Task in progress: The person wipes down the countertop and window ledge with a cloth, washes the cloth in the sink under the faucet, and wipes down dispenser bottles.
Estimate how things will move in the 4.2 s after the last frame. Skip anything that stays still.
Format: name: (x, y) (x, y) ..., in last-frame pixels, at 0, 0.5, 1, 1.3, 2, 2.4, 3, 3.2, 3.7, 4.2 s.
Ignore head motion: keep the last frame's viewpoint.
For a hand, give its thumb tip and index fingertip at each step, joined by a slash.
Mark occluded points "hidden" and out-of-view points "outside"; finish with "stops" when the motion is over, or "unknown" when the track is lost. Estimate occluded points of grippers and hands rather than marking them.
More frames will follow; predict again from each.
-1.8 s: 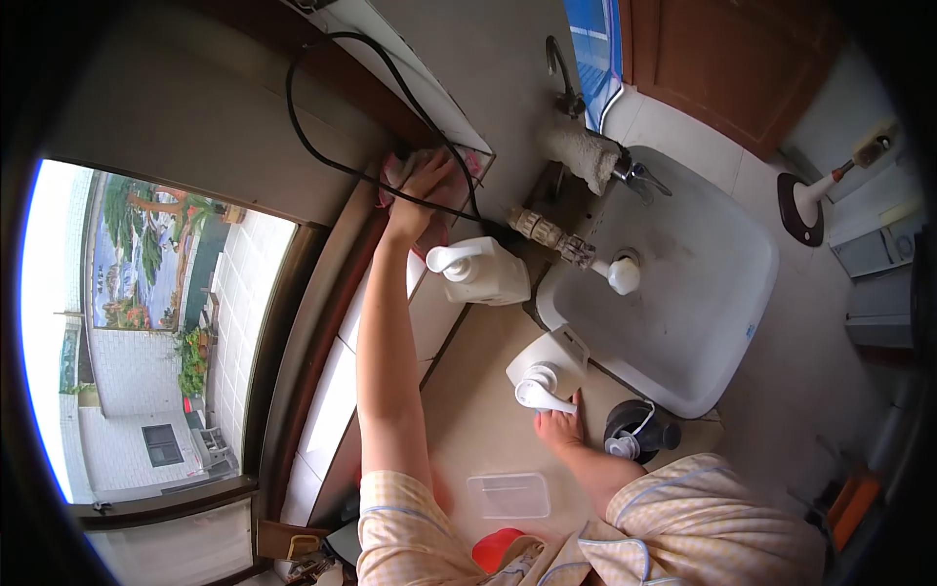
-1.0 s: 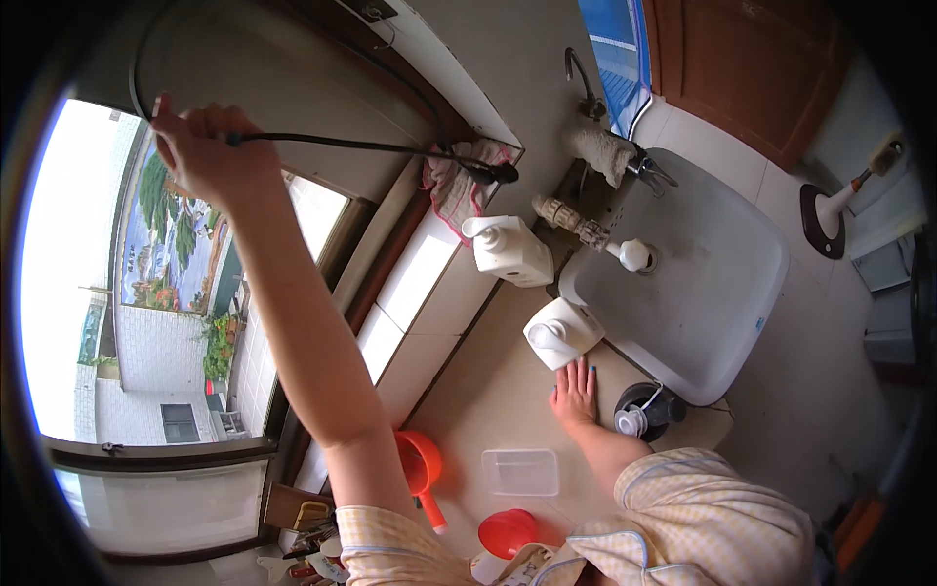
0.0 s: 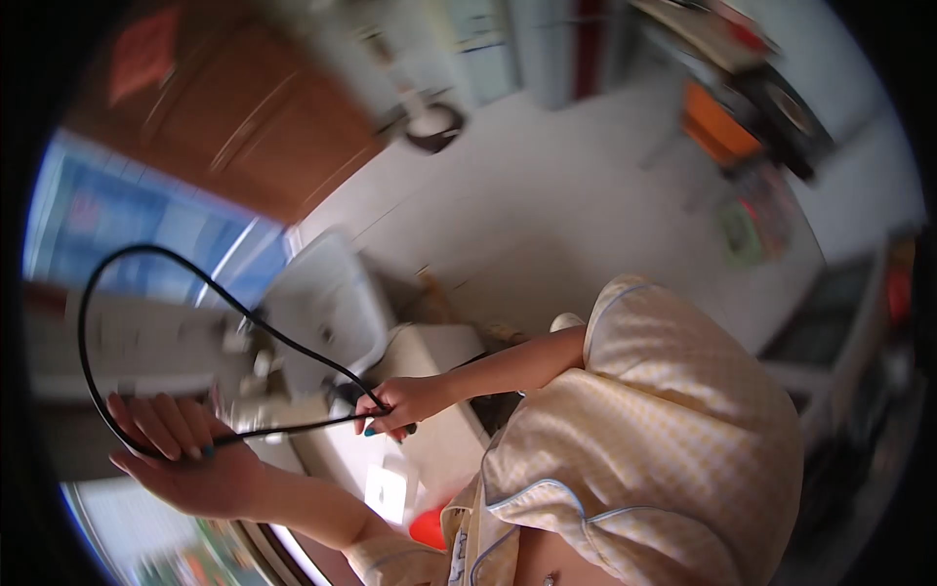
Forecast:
black power cord: (220, 359) (748, 188) (811, 176) (812, 177) (846, 292) (840, 411) (821, 460) (814, 478) hidden hidden
left hand: (118, 449)/(115, 389) (718, 121)/(714, 119) (776, 139)/(773, 138) (775, 130)/(774, 129) (838, 251)/(838, 252) (843, 373)/(843, 374) (830, 432)/(833, 439) (805, 464)/(803, 467) (669, 520)/(672, 517) (443, 520)/(444, 522)
right hand: (376, 435)/(363, 433) (750, 266)/(753, 250) (827, 240)/(828, 230) (822, 228)/(822, 225) (828, 340)/(832, 340) (811, 456)/(814, 454) (802, 467)/(802, 473) (790, 474)/(790, 480) (624, 446)/(625, 437) (448, 448)/(445, 443)

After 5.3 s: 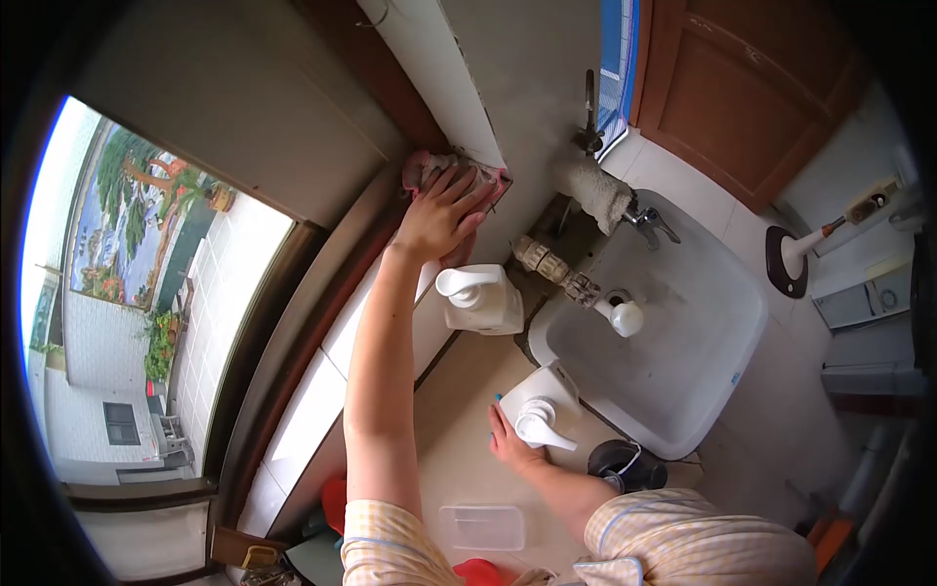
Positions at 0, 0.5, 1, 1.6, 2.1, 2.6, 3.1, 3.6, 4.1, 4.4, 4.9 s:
grey cloth with pink trim: (454, 182) (371, 269) (454, 182) (431, 193) (287, 408) (354, 388) (355, 435) (337, 465) (400, 389) (358, 440) (314, 482)
left hand: (477, 217)/(485, 187) (404, 291)/(420, 257) (487, 217)/(504, 190) (470, 203)/(469, 174) (362, 395)/(360, 362) (383, 376)/(402, 354) (379, 414)/(377, 395) (347, 447)/(353, 423) (419, 379)/(420, 368) (381, 415)/(386, 404) (329, 466)/(329, 449)

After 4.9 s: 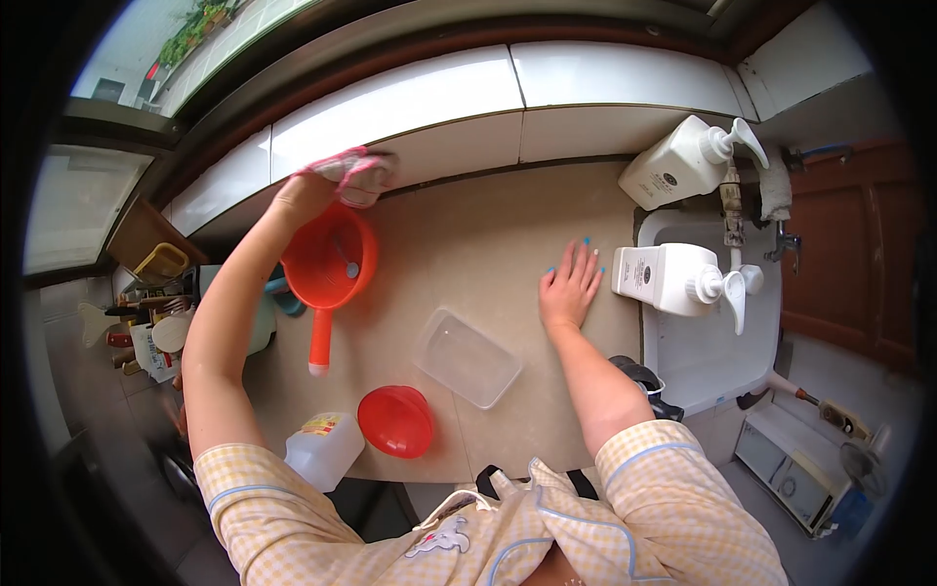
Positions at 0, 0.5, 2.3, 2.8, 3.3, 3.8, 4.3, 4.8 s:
grey cloth with pink trim: (356, 174) (586, 145) (351, 195) (243, 221) (405, 129) (256, 171) (521, 74) (367, 122)
left hand: (338, 185)/(355, 166) (551, 162)/(560, 157) (338, 201)/(318, 181) (221, 231)/(226, 211) (456, 106)/(416, 92) (285, 146)/(274, 130) (602, 82)/(592, 65) (438, 123)/(425, 94)

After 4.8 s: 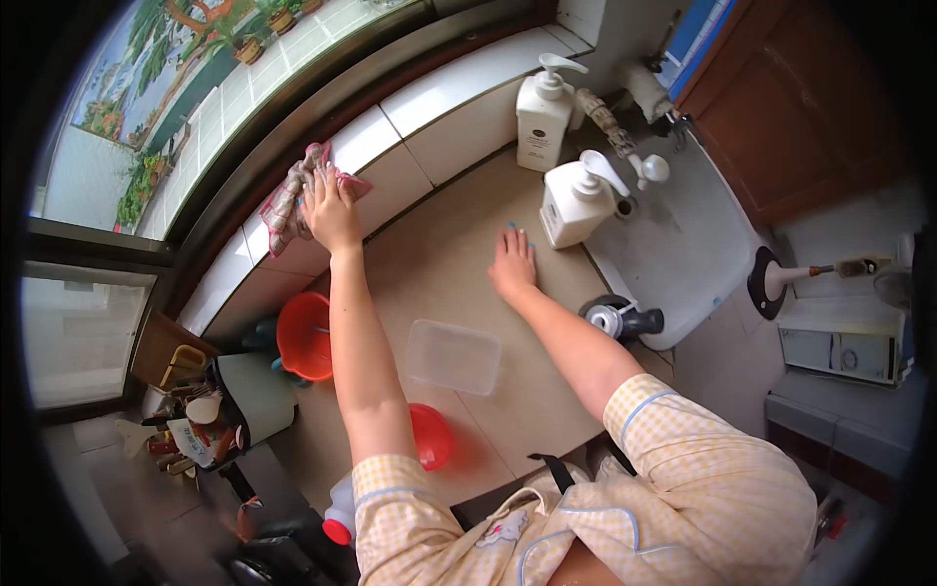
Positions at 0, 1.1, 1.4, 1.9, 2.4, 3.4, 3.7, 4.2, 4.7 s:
grey cloth with pink trim: (303, 196) (772, 296) (779, 275) (745, 234) (718, 223) (736, 226) (721, 201) (687, 170) (550, 219)
white pump dispenser bottle: (577, 202) (577, 202) (577, 202) (565, 208) (542, 326) (550, 335) stops
white pump dispenser bottle: (543, 119) (543, 119) (543, 119) (543, 119) (543, 119) (527, 152) (497, 254) (507, 285) (507, 285)
left hand: (350, 178)/(334, 162) (771, 281)/(758, 273) (685, 266)/(648, 269) (593, 202)/(533, 213) (570, 327)/(515, 356) (556, 153)/(506, 151) (535, 238)/(506, 279) (706, 183)/(683, 177) (549, 219)/(527, 211)
right hand: (493, 260)/(499, 233) (775, 286)/(758, 274) (783, 255)/(772, 249) (750, 215)/(738, 210) (721, 207)/(709, 206) (738, 207)/(726, 203) (730, 186)/(716, 185) (705, 151)/(687, 157) (597, 133)/(597, 133)

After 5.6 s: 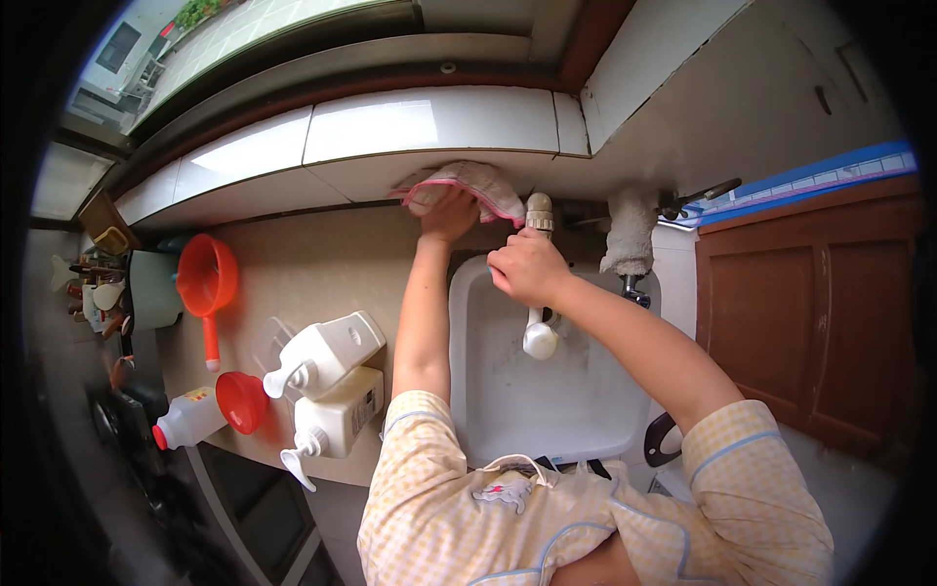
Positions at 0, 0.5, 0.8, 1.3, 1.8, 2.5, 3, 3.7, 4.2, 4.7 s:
grey cloth with pink trim: (466, 190) (392, 192) (465, 185) (501, 175) (529, 186) (417, 120) outside outside (629, 44) (627, 231)
left hand: (476, 204)/(473, 193) (380, 199)/(381, 185) (498, 158)/(470, 147) (506, 164)/(482, 171) (563, 167)/(546, 171) (432, 138)/(453, 115) (709, 17)/(688, 7) (739, 22)/outside (683, 71)/(673, 79) (541, 182)/(612, 160)
right hand: (496, 270)/(504, 271) (495, 270)/(503, 270) (497, 273)/(505, 270) (493, 271)/(500, 270) (499, 274)/(508, 274) (494, 272)/(503, 270) (497, 273)/(505, 276) (498, 270)/(504, 272) (507, 310)/(505, 295) (628, 329)/(648, 303)

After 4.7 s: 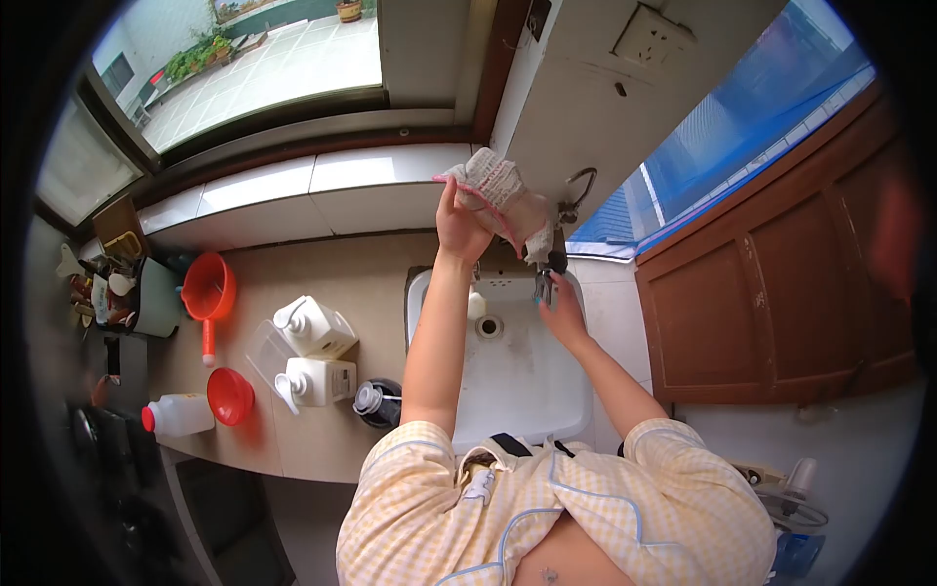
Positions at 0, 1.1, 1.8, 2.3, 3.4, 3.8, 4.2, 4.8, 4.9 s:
grey cloth with pink trim: (501, 198) (531, 301) (515, 313) (526, 306) (524, 301) (518, 309) (523, 305) (534, 306) (537, 303)
left hand: (449, 176)/(486, 162) (514, 293)/(519, 289) (520, 300)/(521, 301) (494, 303)/(497, 304) (536, 304)/(528, 293) (524, 301)/(518, 303) (516, 297)/(517, 304) (534, 305)/(531, 298) (539, 304)/(537, 294)
right hand: (542, 299)/(554, 275) (565, 297)/(557, 291) (532, 293)/(530, 295) (552, 309)/(554, 306) (529, 292)/(517, 298) (527, 302)/(513, 309) (533, 297)/(521, 314) (541, 308)/(538, 303) (545, 306)/(543, 300)

